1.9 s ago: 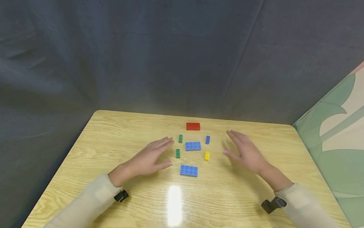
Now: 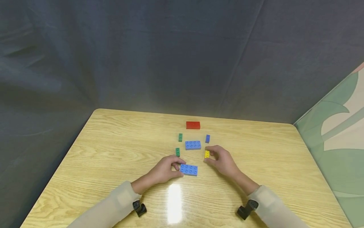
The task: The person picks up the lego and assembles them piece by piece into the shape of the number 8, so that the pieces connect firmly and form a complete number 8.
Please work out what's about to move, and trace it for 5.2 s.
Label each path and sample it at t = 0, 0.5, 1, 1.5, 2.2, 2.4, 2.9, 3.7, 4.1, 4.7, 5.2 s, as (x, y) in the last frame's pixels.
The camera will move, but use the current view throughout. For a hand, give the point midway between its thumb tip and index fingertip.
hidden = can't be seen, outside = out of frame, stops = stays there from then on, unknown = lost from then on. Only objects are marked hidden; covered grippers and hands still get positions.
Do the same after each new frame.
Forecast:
small yellow lego brick: (207, 155) (207, 155) (204, 158) (199, 165) (197, 168) stops
left hand: (189, 170) (189, 170) (189, 169) (189, 170) (189, 169) (189, 169) (189, 169) (188, 170) (189, 170) (186, 165) (184, 149)
right hand: (209, 155) (209, 156) (206, 159) (200, 166) (198, 169) stops

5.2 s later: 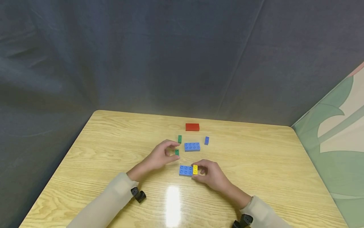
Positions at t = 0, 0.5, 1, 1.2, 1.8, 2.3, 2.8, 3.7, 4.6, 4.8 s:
small green lego brick: (177, 153) (177, 153) (177, 153) (177, 153) (177, 153) (179, 156) (179, 162) (182, 168) stops
left hand: (184, 151) (183, 152) (183, 154) (183, 153) (183, 153) (185, 157) (186, 164) (188, 169) stops

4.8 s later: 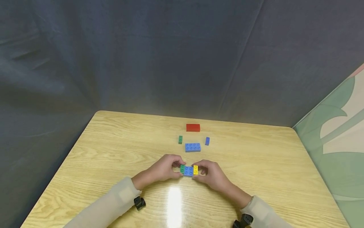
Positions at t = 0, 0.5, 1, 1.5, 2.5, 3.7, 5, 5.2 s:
large light blue lego brick: (193, 148) (193, 148) (193, 148) (193, 148) (194, 148) (194, 149) (190, 167) (190, 167)
left hand: (188, 171) (190, 170) (190, 150) (195, 146) (196, 147) (196, 149) (193, 167) (192, 168)

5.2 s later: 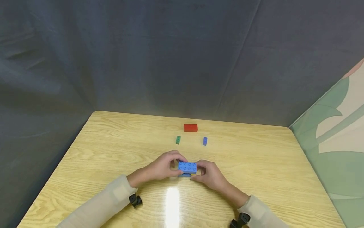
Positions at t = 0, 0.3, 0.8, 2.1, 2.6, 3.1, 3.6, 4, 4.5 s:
right hand: (194, 174) (194, 173) (194, 174) (194, 173) (194, 174) (194, 173) (197, 166) (209, 145) (209, 139)

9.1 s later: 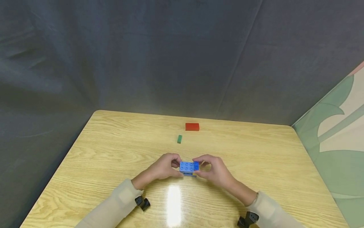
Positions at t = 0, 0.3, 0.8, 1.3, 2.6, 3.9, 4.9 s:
left hand: (187, 172) (187, 172) (187, 171) (184, 161) (186, 138) stops

